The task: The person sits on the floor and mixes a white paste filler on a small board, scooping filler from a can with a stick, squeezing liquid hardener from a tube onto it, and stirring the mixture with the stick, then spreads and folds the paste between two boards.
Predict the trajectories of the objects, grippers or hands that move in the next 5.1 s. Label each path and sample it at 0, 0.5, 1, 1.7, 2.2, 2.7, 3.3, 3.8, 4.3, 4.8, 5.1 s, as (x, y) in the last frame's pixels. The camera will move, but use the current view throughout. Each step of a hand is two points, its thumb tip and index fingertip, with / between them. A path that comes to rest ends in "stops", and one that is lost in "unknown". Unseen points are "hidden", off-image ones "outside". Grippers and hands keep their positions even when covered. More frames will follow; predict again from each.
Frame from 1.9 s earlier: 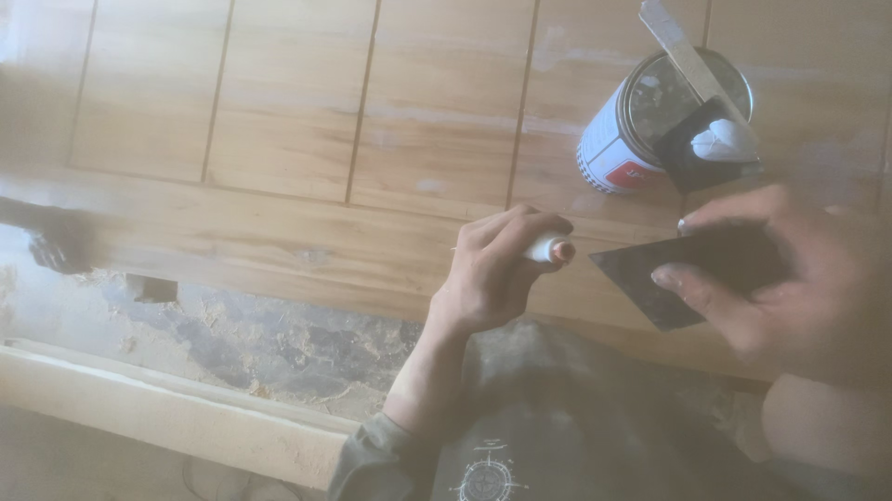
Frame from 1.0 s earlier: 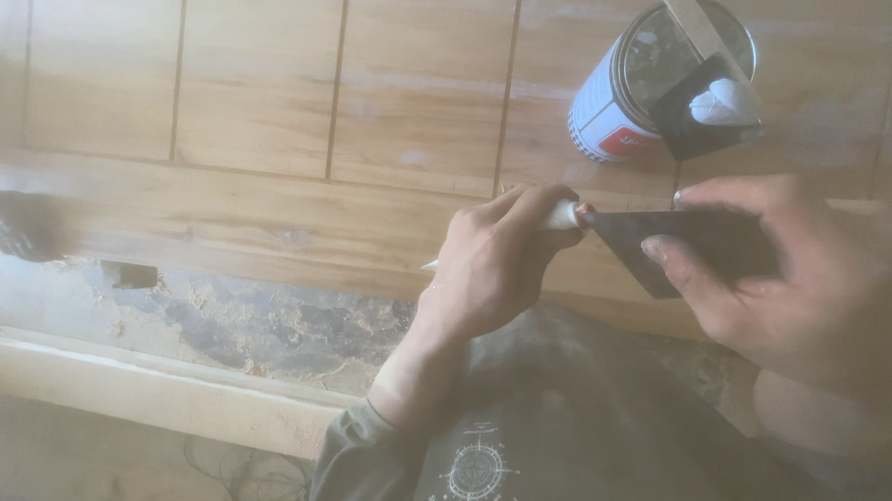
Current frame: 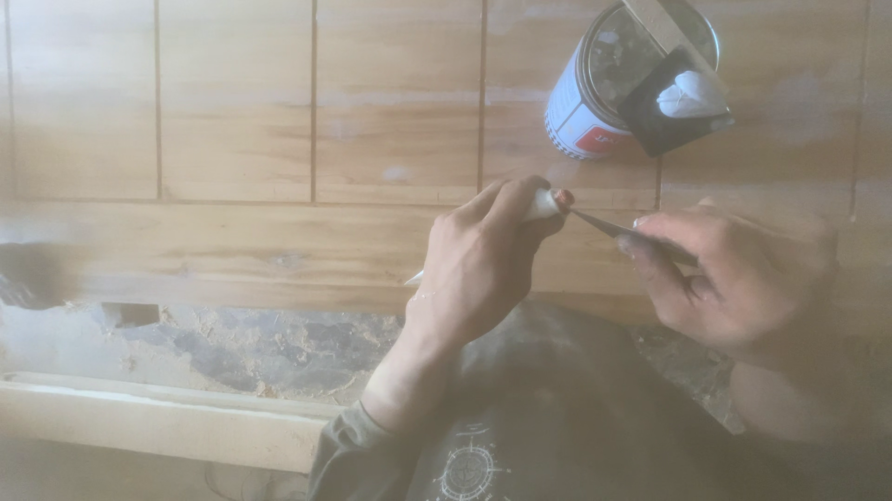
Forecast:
white hardener tube: (538, 206) (534, 205) (536, 213) (542, 216) (545, 218) (534, 213) (527, 229) stops
dark scraper plate: (634, 238) (660, 240) (665, 246) (665, 252) (660, 256) (674, 253) (650, 261) (651, 260) (641, 276) (648, 276) (651, 272)
left hand: (553, 216)/(554, 193) (555, 215)/(557, 185) (555, 228)/(559, 199) (559, 231)/(562, 200) (565, 233)/(568, 200) (558, 223)/(549, 191) (551, 237)/(542, 195) (559, 221)/(542, 187) (556, 211)/(535, 183) (556, 207)/(529, 183) (563, 214)/(537, 184)
right hand: (627, 237)/(653, 227) (640, 242)/(677, 221) (641, 240)/(685, 217) (649, 254)/(681, 228) (643, 257)/(671, 234) (652, 247)/(691, 203) (640, 243)/(663, 187) (640, 245)/(660, 192) (630, 259)/(656, 204) (642, 261)/(670, 206) (642, 257)/(669, 205)

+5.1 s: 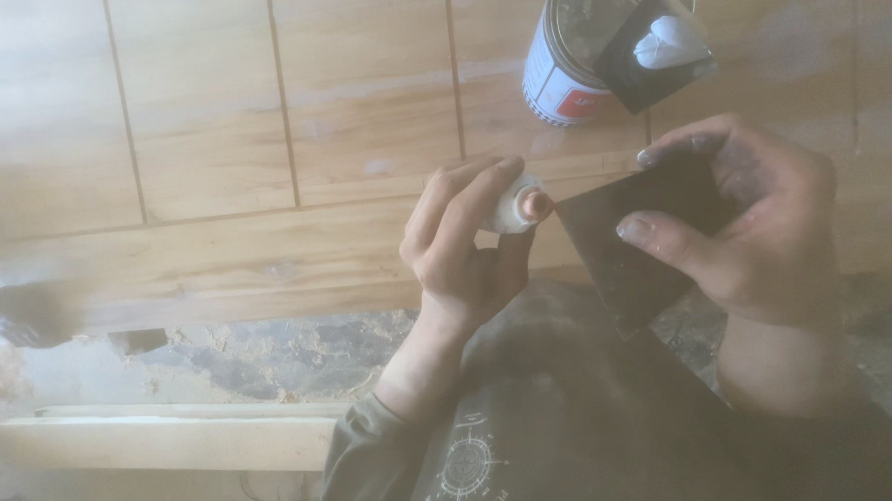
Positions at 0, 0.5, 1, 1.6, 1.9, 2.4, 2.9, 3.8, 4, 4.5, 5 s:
white hardener tube: (513, 206) (522, 212) (520, 207) (517, 202) (517, 200) (527, 226) (528, 228) (525, 215) (519, 199) (515, 199) (522, 221)
dark scraper plate: (644, 237) (639, 234) (641, 234) (646, 234) (652, 234) (647, 247) (648, 252) (647, 245) (648, 241) (659, 222) (686, 244)
left hand: (545, 187)/(511, 160) (553, 194)/(521, 164) (549, 191)/(518, 160) (554, 214)/(530, 167) (533, 218)/(543, 178) (524, 244)/(559, 219) (536, 255)/(558, 215) (552, 240)/(551, 188) (545, 220)/(541, 171) (545, 198)/(533, 173) (558, 219)/(542, 199)
right hand: (633, 222)/(655, 164) (629, 219)/(649, 162) (628, 223)/(651, 167) (635, 222)/(663, 162) (638, 220)/(670, 159) (634, 235)/(651, 174) (636, 243)/(648, 181) (637, 233)/(655, 181) (632, 238)/(651, 174) (657, 225)/(671, 200) (678, 234)/(695, 203)

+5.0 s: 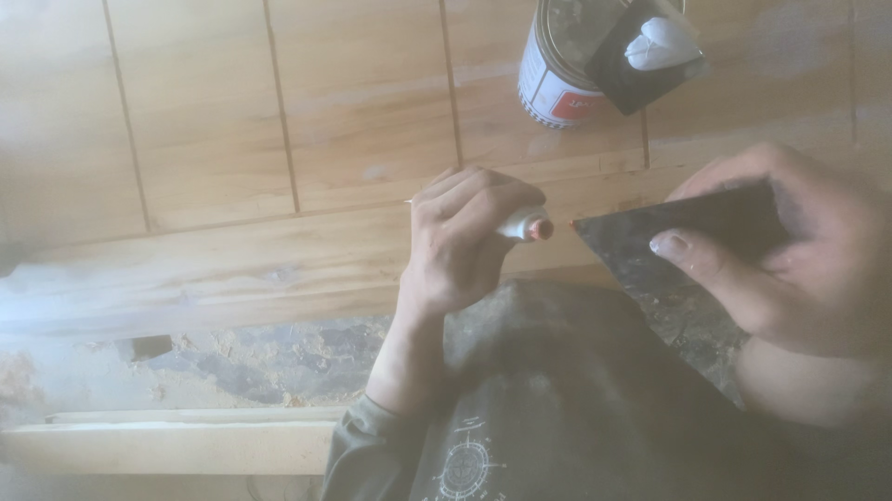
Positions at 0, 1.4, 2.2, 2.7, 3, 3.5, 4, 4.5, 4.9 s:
white hardener tube: (514, 224) (520, 237) (524, 242) (472, 217) (472, 216) (544, 197) (624, 182) (621, 226) (721, 140)
dark scraper plate: (677, 245) (681, 258) (679, 255) (667, 241) (649, 228) (678, 236) (734, 246) (807, 294) (823, 311)
left hand: (550, 222)/(534, 202) (545, 233)/(537, 212) (548, 237)/(539, 219) (524, 224)/(530, 219) (528, 222)/(531, 217) (565, 206)/(563, 189) (612, 188)/(614, 171) (642, 179)/(635, 186) (735, 85)/(705, 102)
right hand: (670, 235)/(686, 204) (671, 247)/(688, 209) (664, 250)/(681, 213) (654, 246)/(668, 205) (640, 232)/(647, 199) (674, 237)/(679, 216) (728, 251)/(732, 223) (808, 287)/(800, 279) (827, 305)/(826, 280)

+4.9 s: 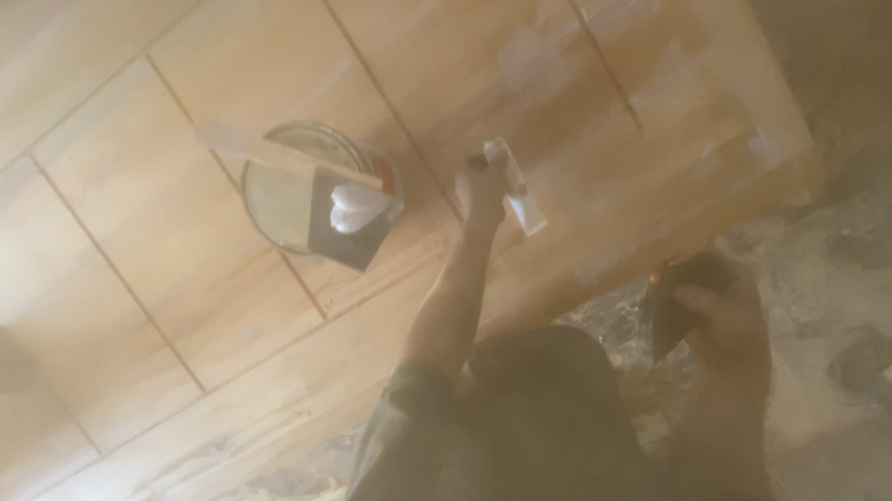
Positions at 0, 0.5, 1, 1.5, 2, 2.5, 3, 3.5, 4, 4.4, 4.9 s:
white hardener tube: (516, 186) (517, 168) stops
dark scraper plate: (683, 298) (638, 224) (644, 230) (605, 232) (543, 283) (450, 339) (365, 377) (360, 363) (370, 374) (374, 370) (353, 371)
scraper plate with white filler: (351, 216) (351, 216) (349, 222) (306, 296) (311, 351) (304, 388) (267, 406) (260, 391) (229, 416) (206, 437) (205, 431)
left hand: (512, 124)/(504, 137) (442, 237)/(433, 227) (371, 263)/(367, 241) (319, 332)/(306, 239) (313, 355)/(336, 264) (317, 369)/(336, 291) (279, 371)/(301, 296) (276, 361)/(291, 288) (279, 370)/(267, 323) (260, 383)/(252, 330) (249, 393)/(250, 321)
right hand: (683, 291)/(676, 264) (637, 214)/(634, 203) (645, 221)/(640, 210) (626, 226)/(625, 201) (581, 284)/(561, 251) (501, 350)/(463, 321) (383, 409)/(360, 380) (378, 397)/(362, 375) (407, 390)/(358, 342) (398, 390)/(370, 366) (388, 394)/(351, 349)

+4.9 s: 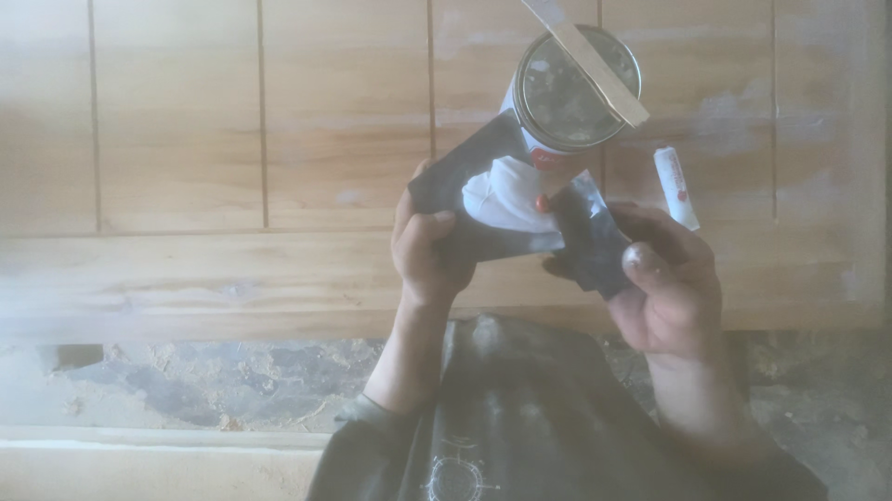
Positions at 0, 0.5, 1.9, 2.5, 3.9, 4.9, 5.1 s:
dark scraper plate: (591, 234) (565, 265) (546, 279) (550, 289) (556, 297) (525, 280) (525, 280)
scraper plate with white filler: (489, 193) (484, 194) (461, 200) (476, 212) (345, 336) (369, 355) (321, 395)
left hand: (434, 217)/(464, 158) (433, 218)/(459, 165) (409, 233)/(431, 174) (429, 241)/(451, 189) (311, 351)/(328, 308) (339, 374)/(356, 341) (332, 385)/(326, 392)
right hand: (635, 262)/(592, 216) (610, 280)/(578, 253) (583, 272)/(554, 253) (599, 270)/(572, 256) (607, 258)/(572, 256) (604, 327)/(604, 310) (625, 299)/(627, 281)

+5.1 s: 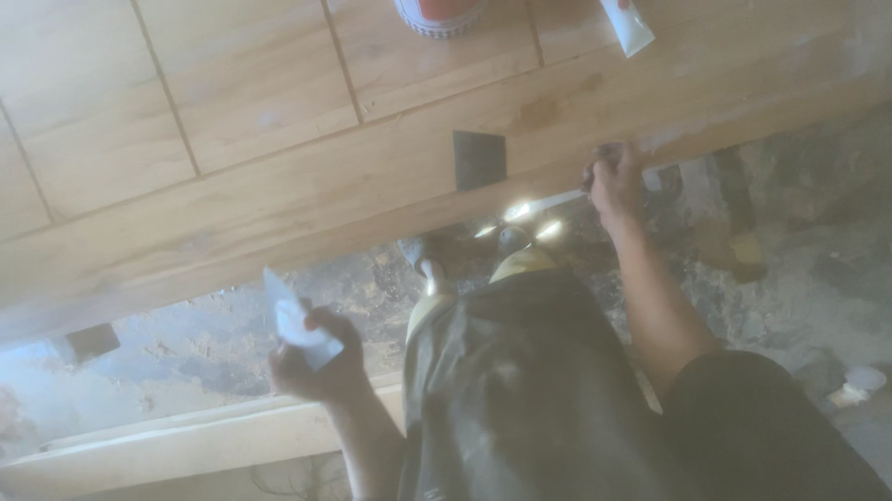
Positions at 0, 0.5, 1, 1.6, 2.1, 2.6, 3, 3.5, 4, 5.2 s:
white hardener tube: (623, 18) (615, 2) outside hidden hidden outside stops
dark scraper plate: (479, 160) (479, 160) (479, 160) (483, 220) (630, 231) (734, 222) (708, 209) (674, 205) (644, 205) (494, 253)
scraper plate with white filler: (298, 321) (298, 359) (315, 384) (297, 337) (397, 264) (538, 230) (565, 227) (548, 212) (544, 191) (457, 244)
left hand: (304, 309)/(305, 319) (296, 341)/(301, 342) (319, 366)/(307, 386) (298, 325)/(277, 348) (358, 284)/(367, 250) (479, 235)/(522, 192) (499, 219)/(537, 175) (491, 204)/(522, 171) (489, 194)/(520, 141) (432, 259)/(438, 231)
right hand: (598, 155)/(596, 135) (612, 37)/outside outside (497, 239)/(478, 204) (608, 237)/(615, 225) (728, 205)/(738, 165) (696, 172)/(693, 123) (657, 181)/(651, 146) (641, 187)/(623, 152) (595, 267)/(499, 243)

